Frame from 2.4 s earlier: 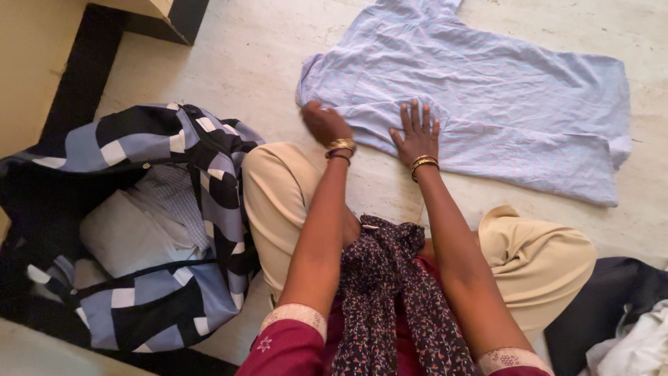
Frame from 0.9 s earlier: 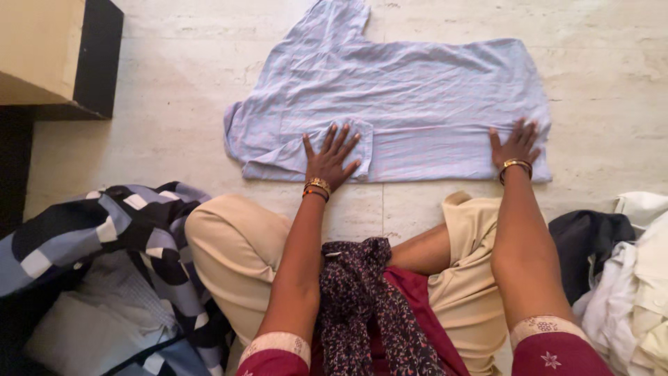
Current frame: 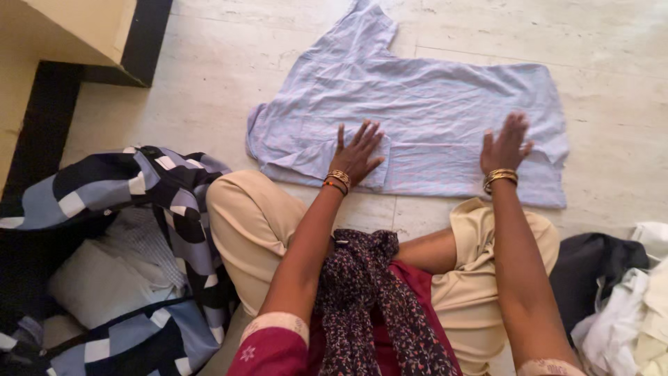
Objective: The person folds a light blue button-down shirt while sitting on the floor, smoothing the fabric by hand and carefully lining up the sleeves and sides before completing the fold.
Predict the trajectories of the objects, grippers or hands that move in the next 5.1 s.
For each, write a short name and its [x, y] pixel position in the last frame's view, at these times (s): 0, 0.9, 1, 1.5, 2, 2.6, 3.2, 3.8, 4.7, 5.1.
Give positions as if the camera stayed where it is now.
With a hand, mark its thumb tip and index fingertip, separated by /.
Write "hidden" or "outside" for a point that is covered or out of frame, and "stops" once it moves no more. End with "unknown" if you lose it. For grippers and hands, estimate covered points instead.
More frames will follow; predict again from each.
light blue button-down shirt: [412, 120] [408, 127] [409, 126] [393, 131] [401, 148] [396, 142] [401, 142] [409, 151] [406, 155] [403, 153]
left hand: [383, 158]/[382, 130] [377, 167]/[377, 138] [376, 167]/[377, 138] [371, 171]/[371, 141] [334, 127]/[333, 125] [322, 102]/[328, 102] [311, 109]/[319, 105] [311, 148]/[321, 146] [307, 156]/[313, 126] [320, 141]/[323, 134]
right hand: [488, 132]/[514, 113] [466, 101]/[491, 95] [451, 86]/[471, 74] [361, 49]/[373, 42] [450, 103]/[443, 92] [500, 76]/[498, 69] [538, 108]/[538, 106] [544, 147]/[545, 144] [344, 172]/[350, 161] [350, 151]/[357, 132]

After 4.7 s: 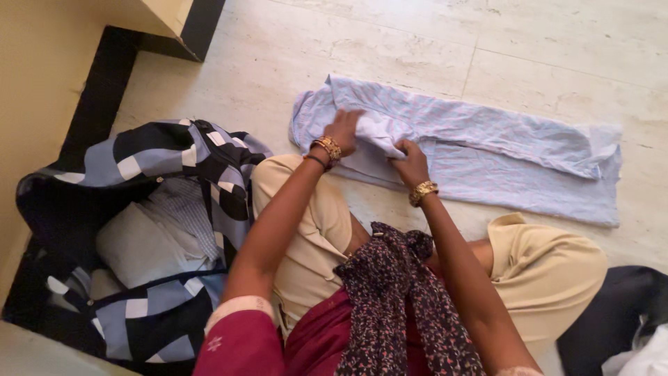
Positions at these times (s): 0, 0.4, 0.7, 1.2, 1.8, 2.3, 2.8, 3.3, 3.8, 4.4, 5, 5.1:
light blue button-down shirt: [455, 151] [454, 149] [455, 148] [452, 149] [451, 151] [450, 149] [448, 150] [459, 147] [462, 148] [448, 147] stops
left hand: [352, 140]/[363, 111] [367, 127]/[371, 120] [356, 127]/[370, 126] [366, 106]/[362, 104] [366, 88]/[362, 88] [369, 93]/[359, 94] [366, 99]/[354, 98] [394, 90]/[390, 93] [403, 122]/[397, 94] [405, 121]/[408, 92] [418, 157]/[425, 128] [421, 155]/[427, 125]
right hand: [388, 161]/[395, 151] [400, 140]/[409, 122] [393, 158]/[399, 137] [447, 115]/[461, 101] [437, 127]/[458, 106] [448, 130]/[456, 124] [450, 139]/[456, 134] [424, 115]/[426, 103] [414, 119]/[420, 97] [493, 143]/[510, 125] [442, 148]/[450, 127] [461, 147]/[470, 126]

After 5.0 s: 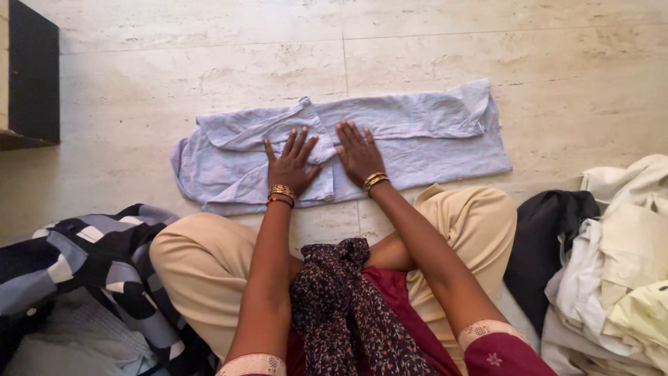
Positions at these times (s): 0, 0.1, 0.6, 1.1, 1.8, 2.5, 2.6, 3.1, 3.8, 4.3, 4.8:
light blue button-down shirt: [339, 148] [341, 146] [343, 144] [330, 136] [335, 132] stops
left hand: [320, 167]/[315, 137] [321, 165]/[316, 134] [328, 165]/[317, 133] [328, 156]/[328, 131] [329, 157]/[329, 128] [328, 159]/[327, 130] [327, 159]/[326, 130] [330, 158]/[326, 128] [328, 159]/[325, 129] [327, 160]/[324, 130] [333, 166]/[325, 130]
right hand: [340, 150]/[340, 127] [358, 143]/[359, 119] [398, 122]/[409, 102] [331, 144]/[332, 119] [362, 129]/[364, 105] [403, 109]/[416, 84] [412, 111]/[427, 84] [421, 110]/[440, 82] [350, 151]/[352, 117] [347, 154]/[348, 119] [390, 163]/[387, 106]

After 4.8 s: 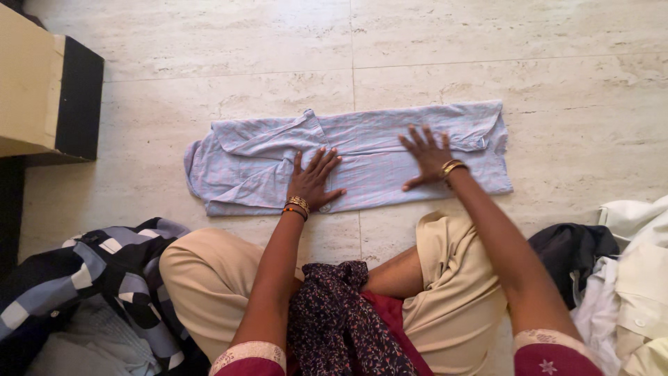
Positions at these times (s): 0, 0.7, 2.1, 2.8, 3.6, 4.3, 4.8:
light blue button-down shirt: [349, 159] [349, 158] [346, 160] [346, 160] [350, 160] [296, 166] [301, 163]
left hand: [345, 192]/[339, 157] [347, 190]/[340, 157] [346, 190]/[339, 157] [347, 189]/[339, 157] [349, 189]/[343, 155] [313, 162]/[341, 155] [351, 166]/[331, 150]
right hand: [403, 190]/[402, 134] [418, 136]/[432, 111] [483, 128]/[523, 127] [472, 132]/[511, 140] [480, 131]/[488, 130] [371, 167]/[373, 151] [375, 163]/[384, 145]

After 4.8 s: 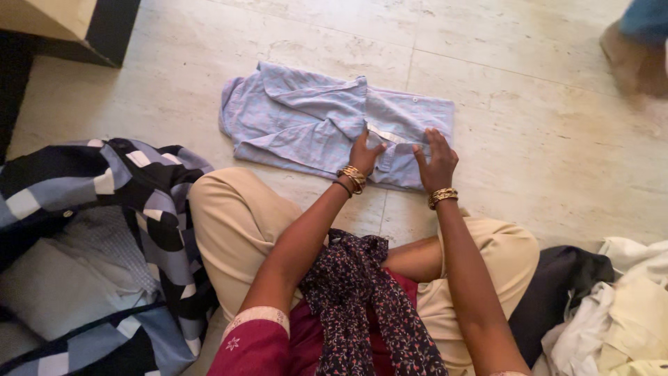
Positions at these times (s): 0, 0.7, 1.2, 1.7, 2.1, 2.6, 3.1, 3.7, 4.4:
light blue button-down shirt: [338, 127] [338, 124] [338, 125] [338, 124] [337, 122] [339, 120] [339, 124] [379, 152] [380, 154]
left hand: [387, 144]/[369, 123] [369, 119]/[366, 127] [383, 133]/[375, 100] [370, 134]/[350, 107] [375, 161]/[344, 112] [351, 130]/[333, 134] [373, 135]/[368, 112] [403, 181]/[396, 144] [353, 174]/[351, 128]
right hand: [416, 146]/[428, 130] [381, 165]/[392, 136] [380, 166]/[395, 136] [379, 165]/[388, 136] [379, 164]/[390, 132] [390, 146]/[403, 127] [379, 155]/[390, 129] [404, 155]/[411, 135] [402, 154]/[405, 132]

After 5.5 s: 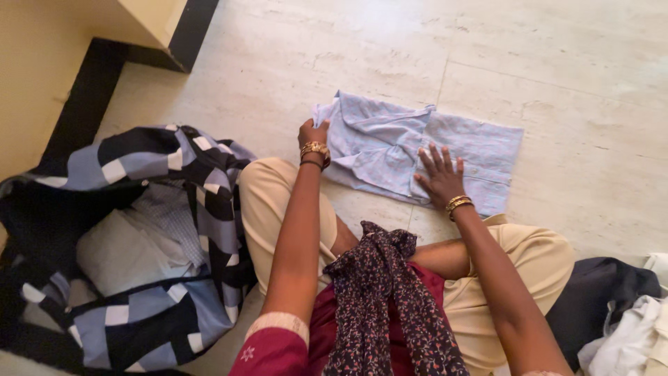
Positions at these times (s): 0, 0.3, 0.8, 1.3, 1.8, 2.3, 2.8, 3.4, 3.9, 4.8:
light blue button-down shirt: [411, 151] [414, 145] [452, 147] [461, 153] [454, 157] [433, 153] stops
left hand: [329, 120]/[320, 125] [326, 116]/[316, 116] [420, 99]/[408, 95] [430, 154]/[429, 141] [411, 163]/[398, 158] [379, 157]/[369, 147] [424, 167]/[427, 140] [431, 163]/[428, 132] stops
right hand: [416, 176]/[421, 150] [414, 168]/[420, 143] [494, 142]/[478, 145] [482, 153]/[483, 145] [496, 164]/[507, 159] [474, 156]/[483, 156] [480, 150]/[490, 144] [435, 148]/[442, 125] [435, 148]/[449, 127] [435, 151]/[450, 129]

